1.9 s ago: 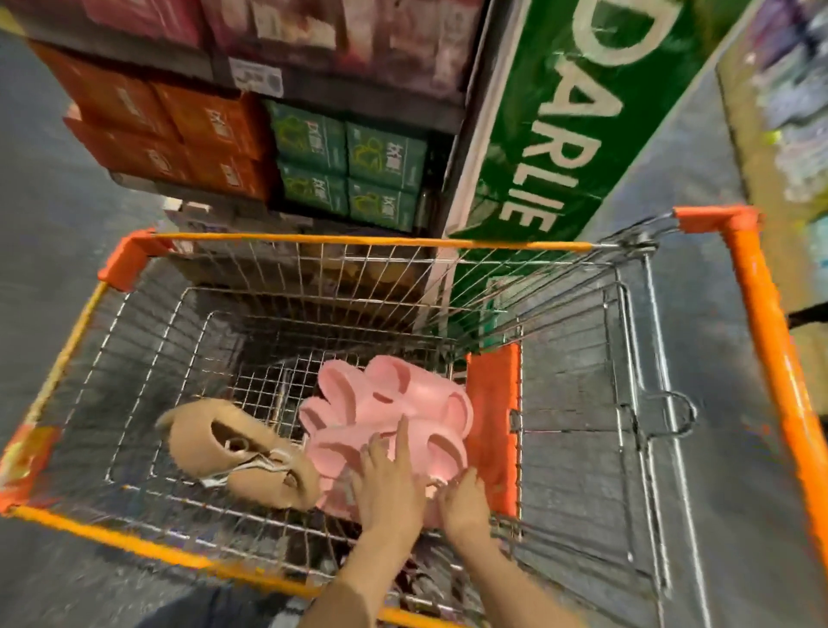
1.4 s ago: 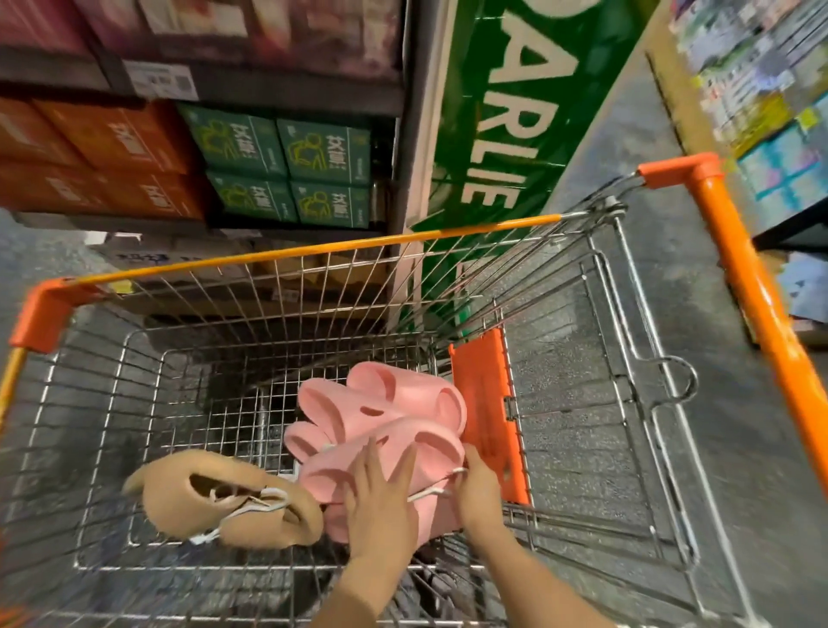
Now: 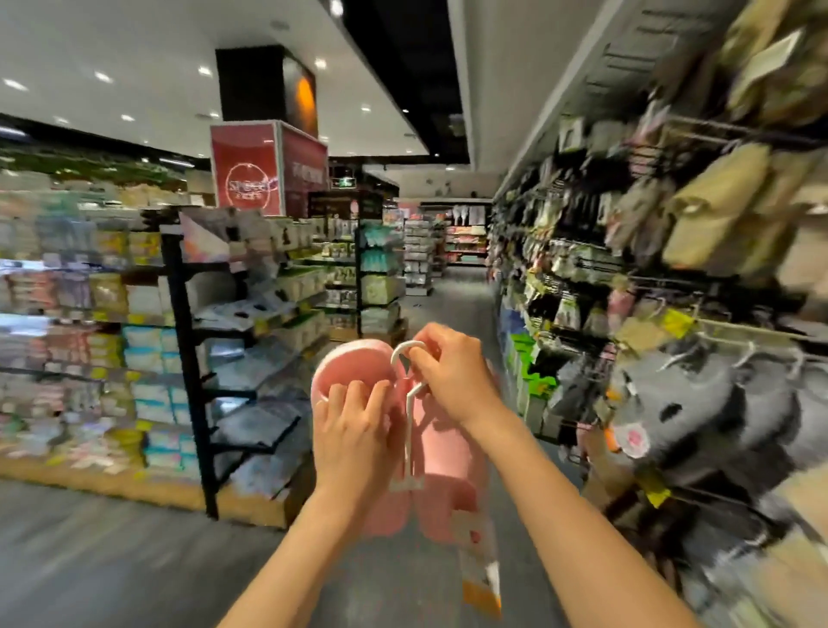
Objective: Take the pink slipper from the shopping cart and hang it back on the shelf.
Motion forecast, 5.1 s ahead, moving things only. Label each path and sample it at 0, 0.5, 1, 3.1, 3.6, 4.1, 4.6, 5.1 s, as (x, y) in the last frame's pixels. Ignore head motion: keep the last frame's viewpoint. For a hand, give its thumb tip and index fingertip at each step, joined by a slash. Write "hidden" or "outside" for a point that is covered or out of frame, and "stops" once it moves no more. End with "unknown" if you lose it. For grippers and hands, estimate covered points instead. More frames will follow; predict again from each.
pair of pink slippers: (404, 443) (486, 388) (504, 332) (584, 284) (592, 288) (587, 285) hidden hidden
left hand: (392, 408)/(382, 395) (484, 371)/(480, 364) (506, 315)/(506, 319) (595, 275)/(599, 277) (605, 279)/(608, 285) (578, 295)/(578, 301) (525, 311)/(529, 316) (453, 353)/(453, 359)
right hand: (408, 347)/(410, 361) (495, 335)/(495, 345) (519, 296)/(516, 300) (608, 267)/(610, 271) unknown

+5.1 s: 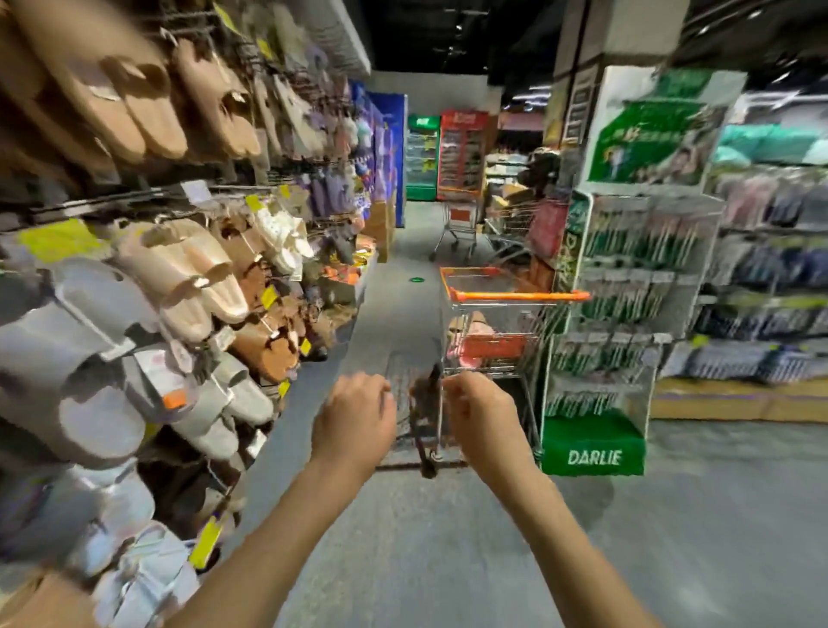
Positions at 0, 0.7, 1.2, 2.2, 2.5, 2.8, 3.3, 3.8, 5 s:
pair of pink slippers: hidden hidden (449, 267) (469, 316) (470, 319) (471, 318) (472, 315) (478, 298) (479, 242)
left hand: (384, 390)/(384, 388) (435, 249)/(434, 252) (446, 246)/(447, 244) (459, 285)/(459, 289) (461, 285)/(462, 290) (460, 287)/(462, 292) (464, 291)/(467, 290) (472, 280)/(475, 279) (470, 193)/(488, 198)
right hand: (451, 392)/(447, 394) (459, 247)/(458, 249) (476, 245)/(478, 246) (456, 320)/(467, 326) (457, 324)/(471, 330) (461, 323)/(470, 331) (473, 318)/(472, 321) (489, 294)/(492, 294) (490, 148)/(494, 152)

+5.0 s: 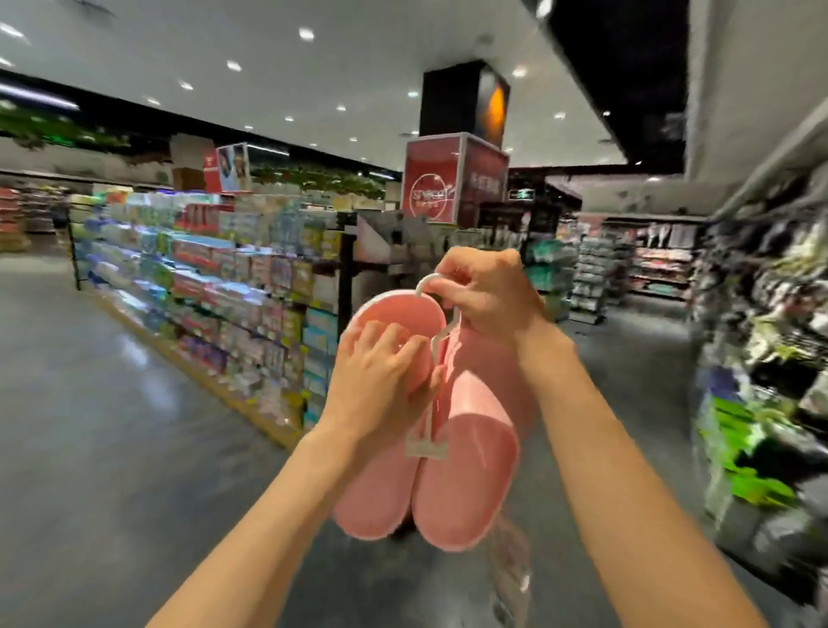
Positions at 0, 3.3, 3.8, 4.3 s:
pair of pink slippers: (433, 421) outside (809, 332) hidden
left hand: (435, 368)/(416, 359) outside (811, 362)/(821, 371) (695, 347)/(694, 358)
right hand: (424, 279)/(432, 283) outside (813, 358)/(825, 365) (657, 340)/(656, 346)

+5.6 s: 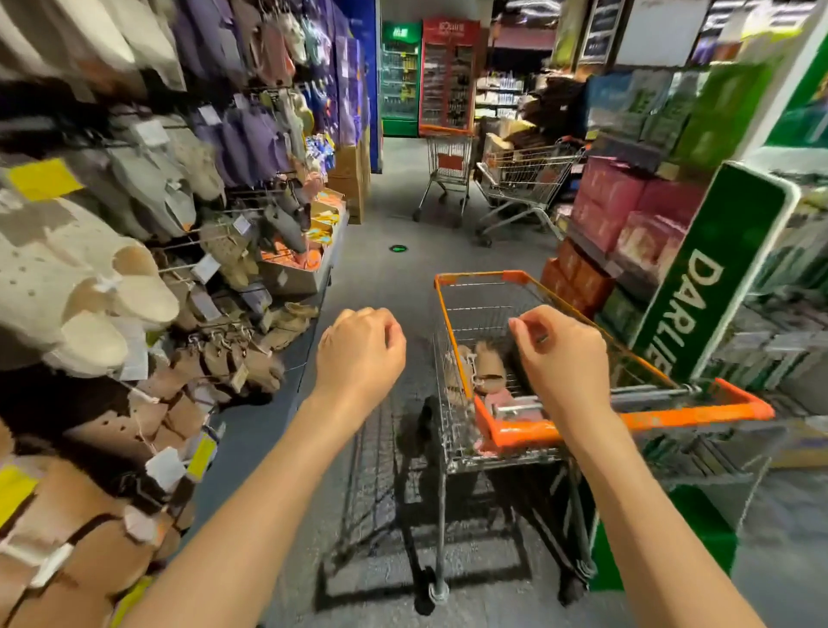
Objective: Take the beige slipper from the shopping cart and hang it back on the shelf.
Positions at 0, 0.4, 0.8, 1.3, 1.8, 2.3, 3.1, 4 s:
pair of beige slippers: (476, 370) (476, 370) (476, 370) (476, 370) (476, 369) (467, 382) (513, 348) (424, 299)
left hand: (388, 319)/(392, 326) (411, 238)/(412, 247) (450, 249)/(454, 256) (493, 306)/(495, 310) (478, 360)/(485, 354) (466, 372)/(490, 350) (508, 334)/(527, 319) (453, 262)/(498, 289)
right hand: (515, 316)/(519, 328) (487, 251)/(489, 261) (496, 266)/(495, 271) (511, 311)/(505, 313) (493, 365)/(504, 377) (476, 382)/(483, 389) (526, 324)/(531, 330) (451, 136)/(499, 145)

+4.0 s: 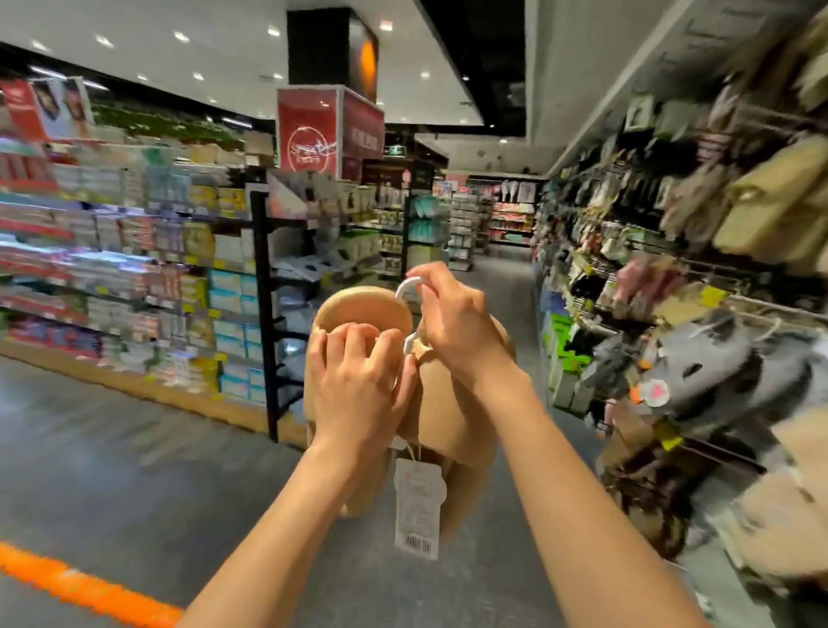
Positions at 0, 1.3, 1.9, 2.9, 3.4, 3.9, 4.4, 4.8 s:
pair of beige slippers: (408, 408) (548, 307) (603, 316) (705, 349) (714, 346) (721, 351) (721, 351) hidden
left hand: (405, 356)/(391, 348) (549, 275)/(547, 277) (594, 276)/(595, 280) (686, 283)/(699, 283) (692, 286)/(705, 285) (656, 293)/(665, 300) (593, 273)/(592, 281) (523, 300)/(522, 312)
right hand: (423, 288)/(411, 281) (562, 254)/(559, 256) (608, 256)/(607, 261) (702, 263)/(701, 266) (700, 265)/(698, 268) (666, 291)/(677, 292) (583, 277)/(585, 280) (494, 307)/(490, 309)

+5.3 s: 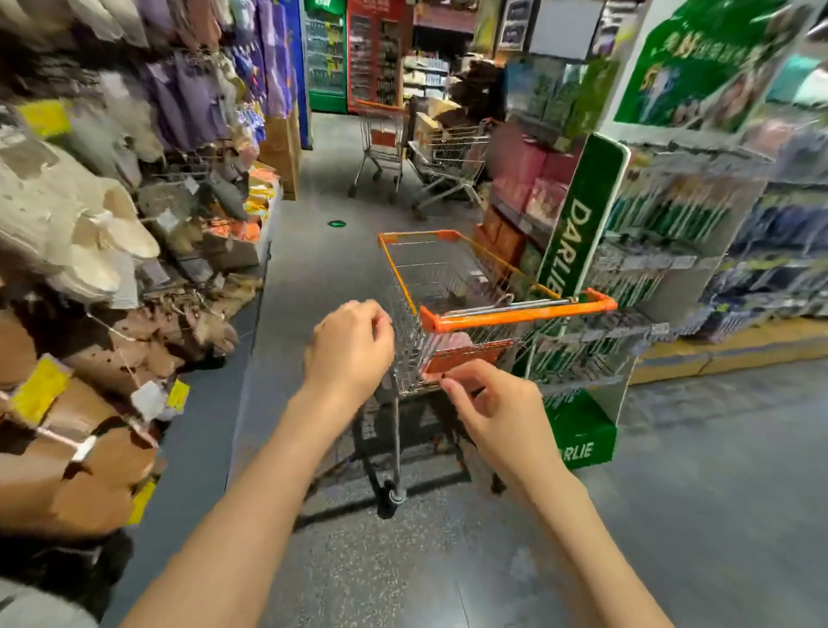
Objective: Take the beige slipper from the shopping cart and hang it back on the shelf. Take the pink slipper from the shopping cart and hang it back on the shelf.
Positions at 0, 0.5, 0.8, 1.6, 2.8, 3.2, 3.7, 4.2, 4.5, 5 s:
pair of pink slippers: (446, 347) (446, 347) (446, 347) (445, 342) (443, 368) (441, 372) (438, 353) (509, 285) (582, 249) outside
left hand: (375, 312)/(383, 318) (379, 231)/(383, 239) (409, 213)/(411, 221) (425, 288)/(425, 295) (455, 342)/(448, 342) (437, 347)/(451, 337) (438, 317)/(459, 317) (490, 248)/(492, 253) (566, 208)/(593, 179) outside
right hand: (444, 379)/(446, 383) (469, 211)/(463, 211) (464, 207)/(457, 213) (448, 315)/(462, 325) (449, 350)/(449, 354) (445, 353)/(449, 356) (454, 330)/(458, 334) (507, 237)/(520, 231) (592, 181)/(613, 174) unknown

